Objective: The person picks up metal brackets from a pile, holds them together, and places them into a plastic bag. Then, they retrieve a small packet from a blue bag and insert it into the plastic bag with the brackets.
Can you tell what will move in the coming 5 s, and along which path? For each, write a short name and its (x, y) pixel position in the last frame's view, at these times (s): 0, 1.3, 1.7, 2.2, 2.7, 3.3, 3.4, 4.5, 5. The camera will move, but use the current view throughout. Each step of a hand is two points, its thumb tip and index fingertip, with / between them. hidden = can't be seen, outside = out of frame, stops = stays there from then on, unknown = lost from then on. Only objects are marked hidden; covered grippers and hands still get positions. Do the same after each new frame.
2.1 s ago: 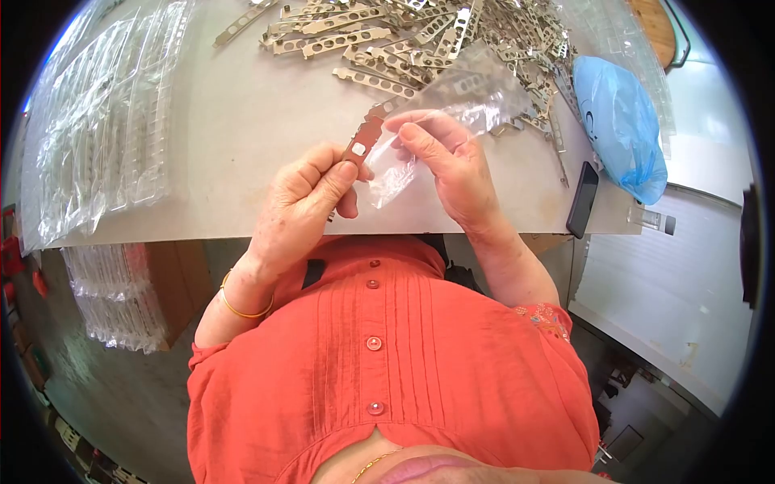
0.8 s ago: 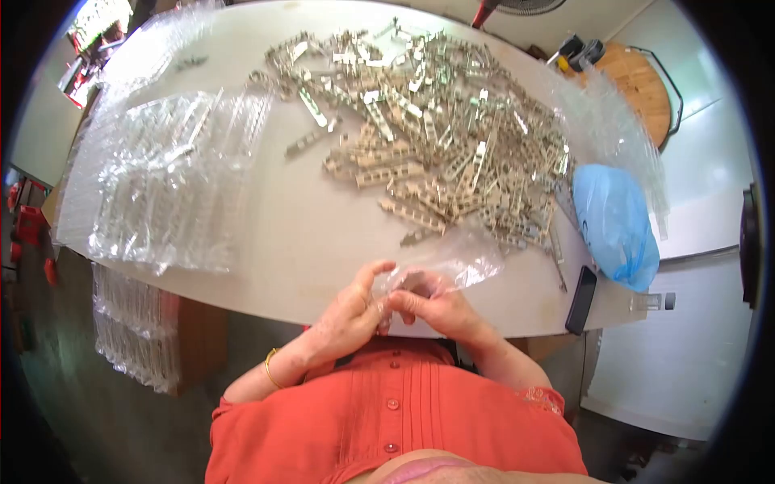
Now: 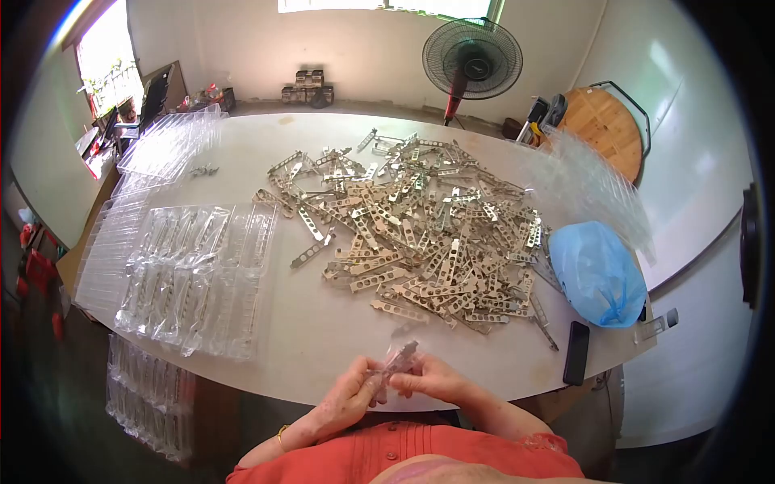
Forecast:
perforated metal bracket: (394, 365) (396, 370) (393, 373) (394, 380) (401, 360) (401, 353) (399, 354) (409, 351) (385, 374)
small clear plastic bag: (400, 357) (399, 362) (396, 368) (393, 381) (399, 362) (398, 356) (397, 357) (392, 355) (383, 373)
left hand: (383, 380)/(387, 374) (381, 387)/(385, 384) (383, 387)/(385, 386) (374, 379)/(383, 376) (370, 374)/(369, 369) (367, 366)/(364, 361) (367, 367)/(365, 362) (342, 354)/(348, 361) (368, 384)/(366, 368)
right hand: (389, 388)/(388, 382) (398, 373)/(395, 366) (400, 372)/(396, 367) (411, 372)/(408, 370) (422, 350)/(419, 350) (426, 347)/(422, 345) (425, 348)/(421, 345) (434, 347)/(433, 344) (408, 374)/(411, 367)

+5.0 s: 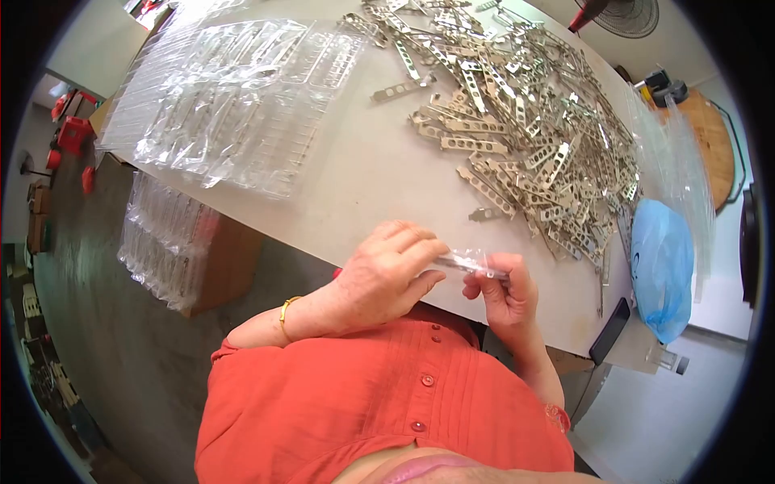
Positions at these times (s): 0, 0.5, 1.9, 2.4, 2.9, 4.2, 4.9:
perforated metal bracket: (458, 264) (382, 183) hidden hidden hidden hidden hidden
small clear plastic bag: (457, 261) (378, 187) (260, 107) hidden hidden hidden hidden
left hand: (435, 270)/(442, 249) (348, 205)/(349, 201) (270, 139)/(259, 143) (382, 328)/(410, 335) (411, 413)/(408, 413) (431, 253)/(432, 248) (452, 231)/(451, 232)
right hand: (482, 274)/(488, 267) (480, 273)/(481, 254) (484, 282)/(480, 276) (484, 281)/(480, 275) (485, 278)/(480, 272) (556, 195)/(559, 190) (487, 263)/(478, 248)

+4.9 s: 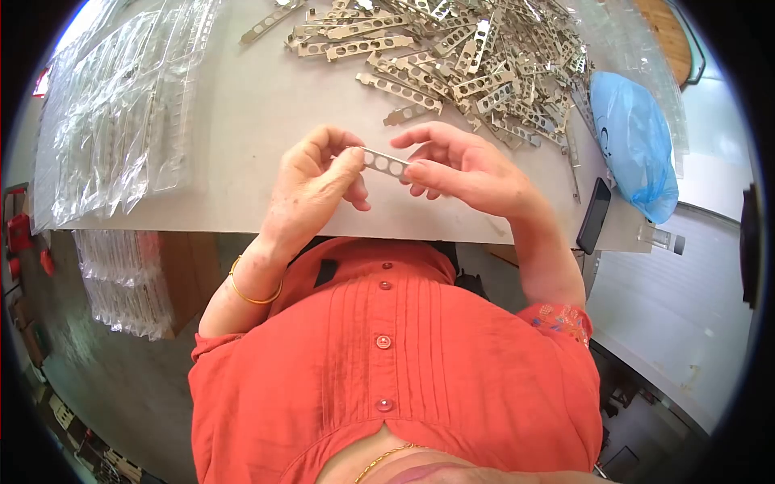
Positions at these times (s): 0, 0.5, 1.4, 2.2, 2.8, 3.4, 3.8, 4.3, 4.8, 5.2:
perforated metal bracket: (385, 165) (392, 137) (405, 144) (415, 162) (381, 175) (366, 165) (347, 146) (357, 129) (354, 86) (362, 100)
perforated metal bracket: hidden hidden hidden hidden hidden hidden (416, 120) (420, 116) (443, 123) (461, 123)
perforated metal bracket: hidden hidden hidden hidden hidden hidden (436, 124) (434, 110) (419, 104) (420, 116)
left hand: (360, 149)/(363, 150) (349, 142)/(351, 143) (351, 153)/(377, 143) (382, 180)/(400, 199) (386, 176)/(385, 187) (370, 159)/(378, 166) (361, 146)/(371, 141) (381, 129)/(380, 133) (380, 92)/(377, 94) (385, 99)/(382, 104)
right hand: (414, 173)/(402, 158) (434, 146)/(422, 123) (439, 135)/(428, 118) (449, 141)/(435, 142) (489, 125)/(487, 103) (530, 94)/(536, 81) (483, 127)/(485, 119) (476, 124)/(481, 114) (484, 132)/(487, 121) (493, 135)/(494, 120)

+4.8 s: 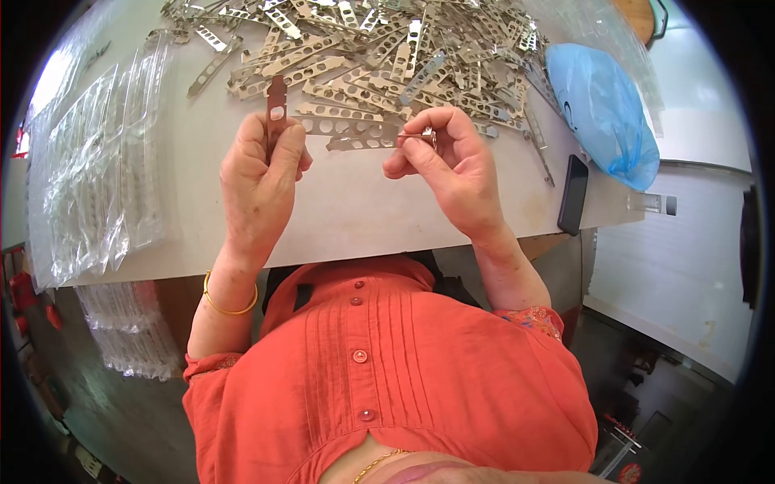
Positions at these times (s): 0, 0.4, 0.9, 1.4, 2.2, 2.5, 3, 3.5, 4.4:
perforated metal bracket: (276, 127) (287, 138) (291, 150) (269, 176) (264, 177) (267, 178) (272, 183) (277, 181) (299, 181)
perforated metal bracket: (369, 142) (387, 136) (388, 142) (338, 165) (328, 170) (331, 170) (335, 174) (315, 198) (324, 210)
perforated metal bracket: (345, 127) (349, 140) (315, 129) (279, 137) stops
left hand: (300, 127)/(301, 129) (307, 132)/(308, 136) (303, 142)/(321, 143) (283, 160)/(293, 172) (276, 162)/(287, 171) (276, 162)/(290, 174) (279, 162)/(298, 185) (288, 167)/(304, 174) (311, 173)/(323, 167)
right hand: (412, 140)/(414, 129) (422, 141)/(422, 125) (436, 133)/(432, 121) (384, 168)/(380, 147) (373, 186)/(369, 159) (375, 183)/(374, 162) (383, 179)/(386, 180) (344, 247)/(337, 237) (327, 214)/(336, 207)

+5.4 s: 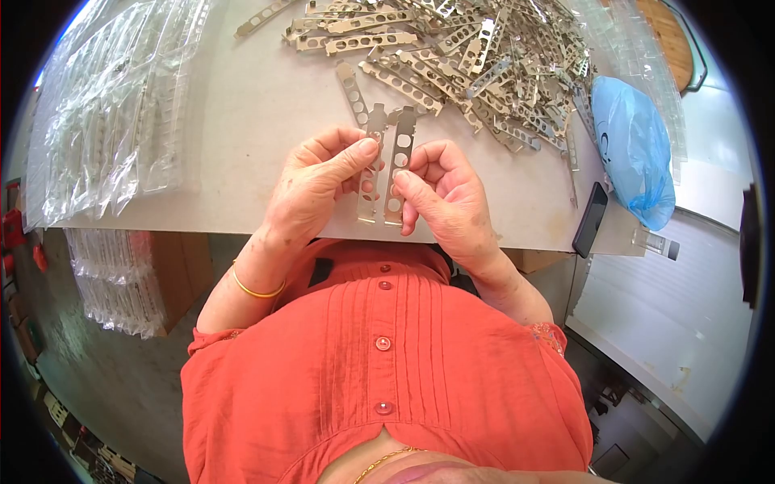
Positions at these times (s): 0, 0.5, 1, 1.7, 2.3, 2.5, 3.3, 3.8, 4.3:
perforated metal bracket: (371, 165) (373, 169) (373, 173) (374, 174) (376, 169) (377, 175) stops
perforated metal bracket: (400, 166) (391, 171) (390, 175) (387, 170) (410, 169) (400, 177) (395, 181) (412, 163) (444, 165)
left hand: (368, 144)/(377, 145) (372, 149)/(376, 153) (371, 150)/(376, 157) (375, 154)/(385, 162) (374, 159)/(378, 137) (375, 160)/(375, 130) (375, 165)/(377, 136) (365, 155)/(360, 153) (376, 160)/(361, 156)
right hand: (403, 178)/(410, 166) (396, 182)/(403, 171) (394, 186)/(401, 177) (397, 180)/(398, 173) (416, 165)/(415, 172) (407, 170)/(410, 176) (400, 176)/(404, 182) (425, 160)/(418, 162) (449, 154)/(430, 155)

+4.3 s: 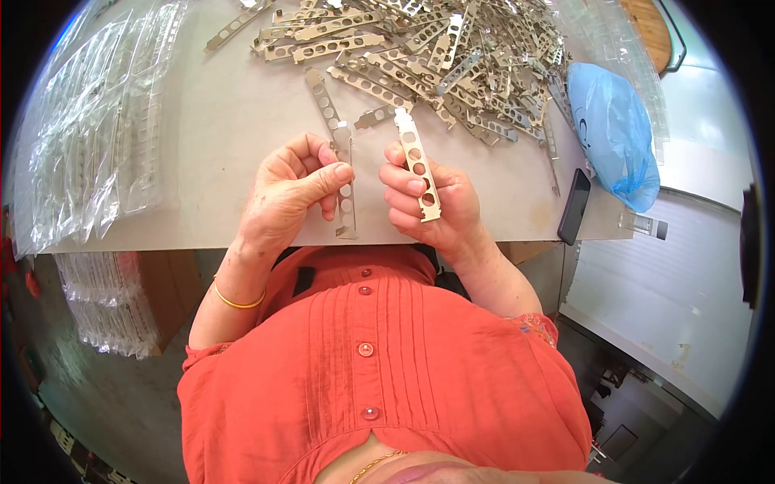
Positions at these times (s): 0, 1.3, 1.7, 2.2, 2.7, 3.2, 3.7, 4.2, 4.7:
perforated metal bracket: (345, 180) (349, 180) (349, 185) (356, 192) (352, 188) (352, 196) (355, 204) (344, 204) (354, 201)
perforated metal bracket: (417, 165) (371, 189) (367, 191) (364, 193) (363, 188) (363, 192) (369, 192) (376, 188) (369, 197)
left hand: (347, 165)/(333, 162) (343, 167)/(341, 151) (349, 171)/(348, 158) (358, 175)/(359, 167) (347, 165)/(347, 170) (342, 164)/(339, 171) (346, 167)/(350, 162) (332, 164)/(336, 163) (343, 163)/(345, 164)
right hand: (421, 153)/(401, 156) (379, 175)/(367, 187) (372, 181)/(370, 190) (367, 182)/(367, 197) (371, 182)/(371, 186) (372, 182)/(373, 186) (377, 181)/(376, 186) (383, 176)/(382, 182) (376, 184)/(376, 190)

